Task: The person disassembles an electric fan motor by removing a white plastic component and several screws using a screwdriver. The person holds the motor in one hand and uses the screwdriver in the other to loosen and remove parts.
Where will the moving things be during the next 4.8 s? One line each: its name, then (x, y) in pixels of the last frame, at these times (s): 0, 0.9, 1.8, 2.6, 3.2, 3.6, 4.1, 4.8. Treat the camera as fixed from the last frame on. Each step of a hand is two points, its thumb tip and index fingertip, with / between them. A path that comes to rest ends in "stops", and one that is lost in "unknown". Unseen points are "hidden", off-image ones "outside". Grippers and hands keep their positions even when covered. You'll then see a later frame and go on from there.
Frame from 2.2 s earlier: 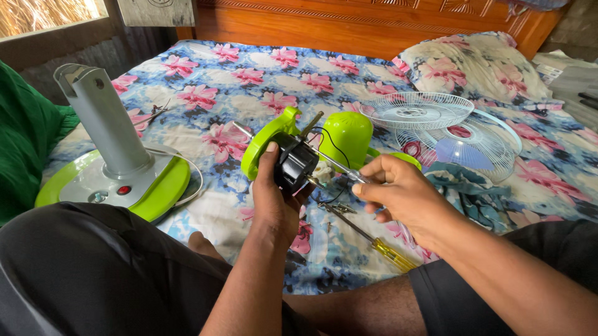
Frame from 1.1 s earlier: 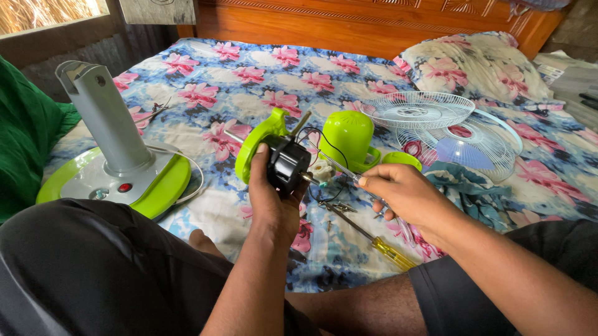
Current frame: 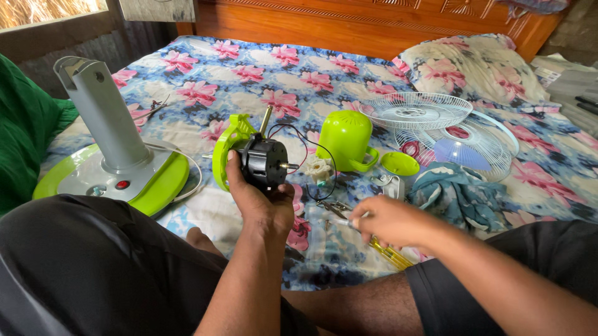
black fan motor with green bracket: (256, 159) (257, 160) (284, 163) (293, 159) (291, 157) (291, 156) (291, 158) (295, 153)
slim clear-handled screwdriver: (355, 222) (347, 214) (321, 185) (327, 195) (327, 193) (327, 185) (324, 187) (334, 188)
left hand: (228, 155)/(250, 154) (230, 156)/(255, 151) (264, 155)/(282, 154) (277, 148)/(299, 156) (275, 151)/(288, 152) (274, 150)/(287, 150) (272, 151)/(289, 152) (279, 148)/(293, 149)
right hand: (356, 225)/(351, 224) (345, 225)/(341, 213) (324, 193)/(317, 190) (330, 194)/(312, 201) (342, 183)/(319, 197) (336, 188)/(323, 181) (340, 193)/(317, 195) (343, 185)/(323, 191)

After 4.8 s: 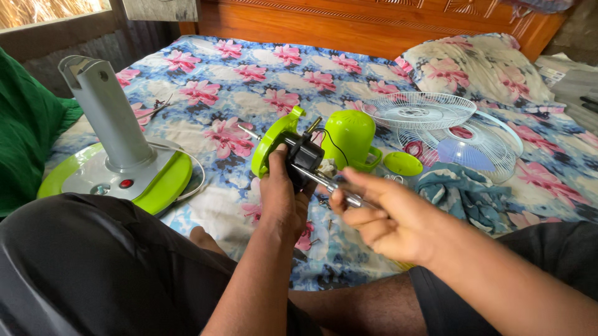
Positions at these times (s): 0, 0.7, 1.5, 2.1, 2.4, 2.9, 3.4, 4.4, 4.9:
right hand: (343, 185)/(323, 191) (327, 200)/(309, 184) (343, 185)/(309, 197) (330, 193)/(323, 185) (343, 177)/(317, 189) (348, 181)/(324, 192) (342, 192)/(322, 204) (337, 186)/(327, 181) (336, 191)/(320, 199)

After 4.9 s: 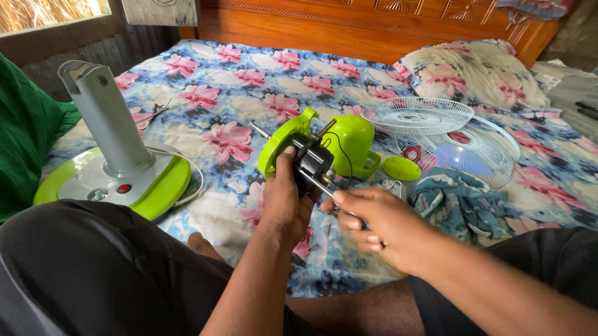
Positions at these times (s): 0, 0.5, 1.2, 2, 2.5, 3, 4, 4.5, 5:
black fan motor with green bracket: (304, 156) (290, 157) (278, 163) (297, 160) (297, 159) (302, 157) (289, 164) stops
slim clear-handled screwdriver: (333, 195) (340, 185) (333, 188) (332, 197) (338, 196) (339, 198) (338, 188) (329, 197) (333, 201)
left hand: (288, 151)/(305, 153) (272, 152)/(290, 152) (255, 159)/(281, 153) (276, 152)/(301, 152) (282, 152)/(300, 154) (286, 153)/(300, 153) (275, 157)/(291, 159) (276, 155)/(292, 157) (275, 156)/(284, 158)
right hand: (339, 197)/(323, 204) (372, 180)/(348, 189) (351, 195)/(334, 190) (348, 197)/(324, 208) (353, 192)/(325, 206) (348, 197)/(325, 208) (368, 182)/(340, 194) (357, 202)/(342, 220) (356, 199)/(331, 220)

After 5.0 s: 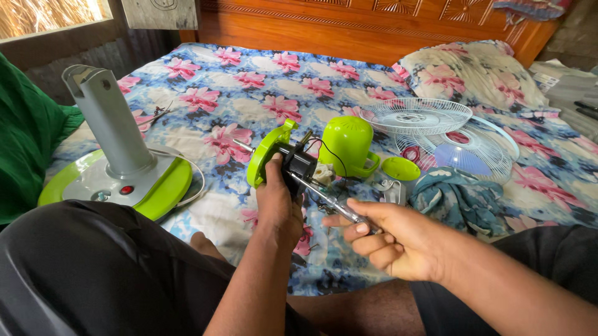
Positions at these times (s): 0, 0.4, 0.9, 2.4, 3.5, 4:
black fan motor with green bracket: (289, 162) (287, 164) (289, 163) (291, 167) (306, 160) (316, 169)
slim clear-handled screwdriver: (333, 202) (334, 189) (335, 197) (343, 205) (359, 167) (351, 170)
left hand: (275, 157)/(283, 159) (274, 157)/(284, 159) (276, 156)/(285, 157) (283, 161)/(289, 165) (284, 157)/(309, 157) (301, 158)/(317, 162)
right hand: (356, 199)/(330, 221) (355, 197)/(350, 199) (339, 213)/(328, 214) (344, 214)/(349, 210) (339, 159)/(342, 177) (329, 176)/(337, 176)

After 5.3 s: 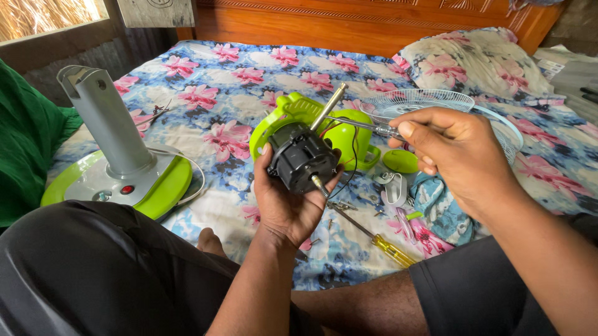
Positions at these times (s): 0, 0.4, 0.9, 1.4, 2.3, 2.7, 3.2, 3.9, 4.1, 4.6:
black fan motor with green bracket: (298, 152) (297, 154) (311, 159) (320, 165) (301, 159) (313, 169) (327, 186) (314, 185) (335, 197) (327, 189)
slim clear-handled screwdriver: (383, 131) (381, 139) (389, 144) (393, 151) (375, 155) (375, 163) (380, 176) (371, 185) (363, 186) (384, 181)
left hand: (264, 146)/(308, 133) (260, 148)/(314, 137) (274, 144)/(333, 147) (291, 144)/(341, 153) (279, 146)/(311, 149) (304, 151)/(317, 158) (323, 165)/(335, 178) (316, 168)/(316, 182) (338, 180)/(341, 193) (328, 169)/(335, 181)
right hand: (405, 129)/(392, 127) (403, 138)/(391, 132) (409, 149)/(397, 138) (408, 156)/(396, 141) (384, 166)/(374, 154) (387, 175)/(381, 162) (391, 181)/(382, 170) (380, 198)/(373, 182) (375, 191)/(364, 182) (392, 186)/(388, 181)

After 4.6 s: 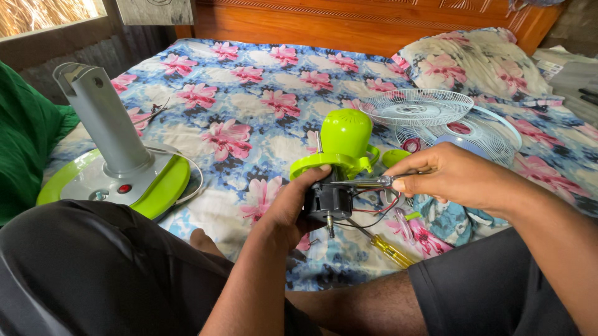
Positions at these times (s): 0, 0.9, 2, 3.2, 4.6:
black fan motor with green bracket: (326, 189) (328, 191) (321, 192) (328, 193) (301, 175)
slim clear-handled screwdriver: (383, 181) (378, 187) (369, 193) (374, 186) (384, 170)
left hand: (327, 169)/(334, 181) (331, 172)/(333, 183) (315, 168)/(328, 179) (325, 170)/(332, 184) (282, 158)/(291, 169)
right hand: (391, 186)/(387, 181) (388, 188)/(379, 181) (380, 198)/(372, 194) (385, 193)/(377, 188) (360, 178)/(375, 194)

